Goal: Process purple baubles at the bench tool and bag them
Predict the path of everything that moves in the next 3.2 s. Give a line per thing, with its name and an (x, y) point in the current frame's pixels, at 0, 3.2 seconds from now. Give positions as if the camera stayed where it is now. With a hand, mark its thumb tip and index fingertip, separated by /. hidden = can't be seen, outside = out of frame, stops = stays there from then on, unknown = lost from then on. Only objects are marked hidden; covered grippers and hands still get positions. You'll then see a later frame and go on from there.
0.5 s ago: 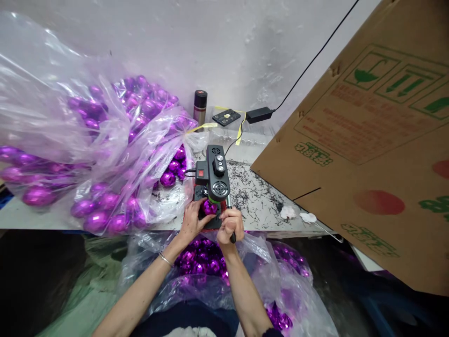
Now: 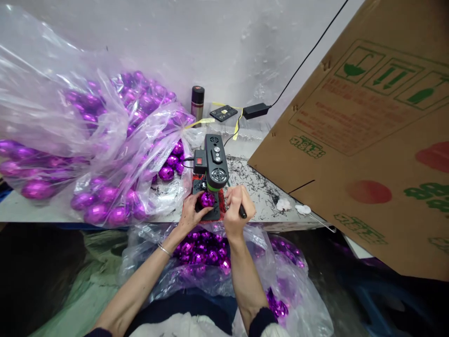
left hand: (210, 205)/(203, 192) (191, 246)/(194, 248)
right hand: (235, 192)/(225, 206) (186, 254)/(189, 254)

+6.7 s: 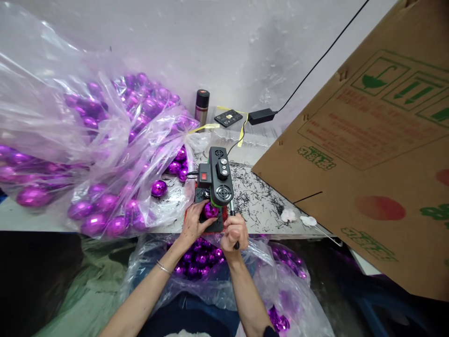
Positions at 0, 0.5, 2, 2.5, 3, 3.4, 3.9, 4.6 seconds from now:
black bench tool lever: (236, 242) (229, 242) (249, 233) (247, 236) (236, 241) (236, 241) (236, 240) (246, 238)
shiny purple bauble: (159, 189) (159, 189) (193, 210) (209, 206) (210, 209) (210, 210) (211, 209) (206, 239)
left hand: (214, 216)/(209, 202) (213, 215)/(208, 201) (194, 210)/(190, 199) (211, 213)/(204, 199) (212, 215)/(207, 201) (213, 216)/(208, 202) (214, 216)/(208, 201) (213, 252)/(204, 223)
right hand: (234, 232)/(223, 234) (229, 232)/(219, 235) (243, 212)/(233, 228) (240, 216)/(229, 228) (235, 227)/(223, 234) (234, 230)/(223, 234) (233, 230)/(223, 234) (240, 216)/(231, 231)

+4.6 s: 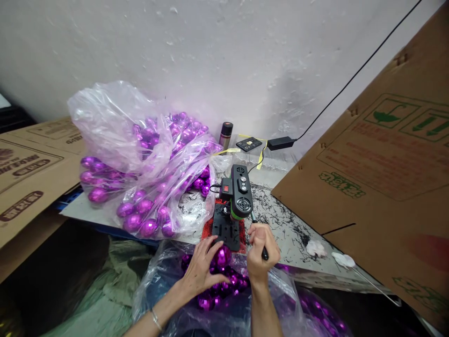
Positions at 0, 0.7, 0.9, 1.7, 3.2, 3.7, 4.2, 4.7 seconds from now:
black bench tool lever: (264, 252) (261, 254) (268, 244) (266, 249) (254, 259) (253, 260) (261, 256) (260, 255)
shiny purple bauble: (205, 191) (200, 187) (205, 206) (226, 225) (229, 226) (229, 227) (229, 225) hidden
left hand: (228, 272)/(221, 239) (207, 190)/(201, 182) (204, 203)/(204, 200) (229, 234)/(223, 219) (230, 234)/(226, 218) (230, 234)/(226, 218) (230, 233)/(226, 217) (201, 200)/(206, 189)
right hand: (258, 229)/(249, 243) (257, 232)/(246, 245) (260, 223)/(251, 240) (259, 228)/(248, 241) (254, 244)/(241, 248) (252, 246)/(240, 250) (259, 237)/(246, 248) (257, 234)/(245, 248)

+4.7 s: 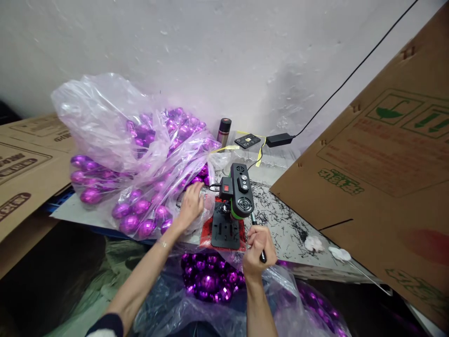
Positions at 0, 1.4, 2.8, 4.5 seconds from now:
left hand: (200, 199)/(205, 188) (228, 232)/(223, 215) (231, 233)/(227, 216) (196, 180)/(200, 185)
right hand: (259, 234)/(246, 248) (264, 227)/(252, 242) (254, 245)/(242, 250) (257, 232)/(247, 246)

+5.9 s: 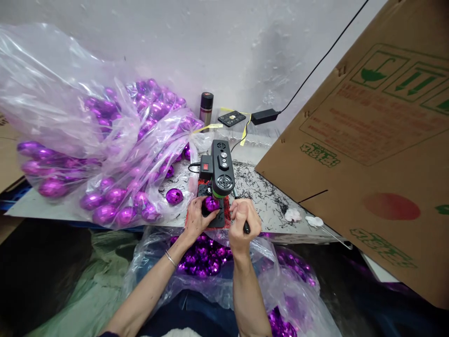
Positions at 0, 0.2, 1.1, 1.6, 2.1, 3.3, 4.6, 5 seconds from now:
black bench tool lever: (246, 226) (242, 229) (235, 233) (229, 233) (247, 225) (242, 226) (238, 231) (236, 233)
shiny purple bauble: (211, 203) (212, 203) (213, 205) (212, 205) (213, 228) hidden hidden hidden
shiny purple bauble: (174, 197) (174, 197) (174, 197) (174, 197) (174, 197) (180, 187) (212, 204) (212, 205)
left hand: (216, 209)/(207, 197) (215, 209)/(207, 197) (216, 211)/(208, 199) (215, 210)/(208, 198) (211, 237)/(212, 219) (183, 185)/(179, 178) (215, 210)/(209, 197) (216, 211)/(209, 197)
right hand: (240, 204)/(229, 219) (238, 210)/(227, 222) (235, 222)/(224, 228) (232, 223)/(221, 228) (242, 204)/(232, 220) (239, 206)/(227, 220) (235, 214)/(225, 224) (233, 220)/(223, 227)

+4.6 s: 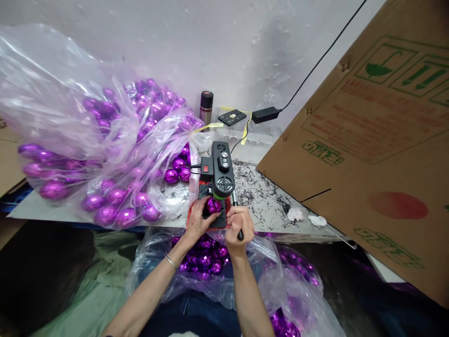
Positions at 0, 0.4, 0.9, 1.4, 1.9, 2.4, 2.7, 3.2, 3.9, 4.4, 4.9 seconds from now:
black bench tool lever: (240, 233) (238, 235) (233, 237) (243, 232) (242, 230) (250, 221) (249, 225) (249, 226) (239, 234) stops
shiny purple bauble: (184, 174) (184, 174) (184, 174) (184, 174) (185, 171) (197, 204) (208, 203) (215, 203) stops
left hand: (217, 211)/(211, 198) (217, 212)/(211, 198) (218, 211)/(212, 197) (206, 227)/(206, 211) (192, 173)/(187, 165) (198, 201)/(194, 194) (213, 209)/(205, 196) (216, 211)/(210, 197) stops
right hand: (237, 216)/(226, 226) (235, 222)/(225, 228) (235, 221)/(225, 229) (241, 210)/(229, 224) (239, 211)/(229, 225) (245, 199)/(235, 218) (244, 203)/(234, 221) (243, 205)/(233, 221) (237, 221)/(226, 226) stops

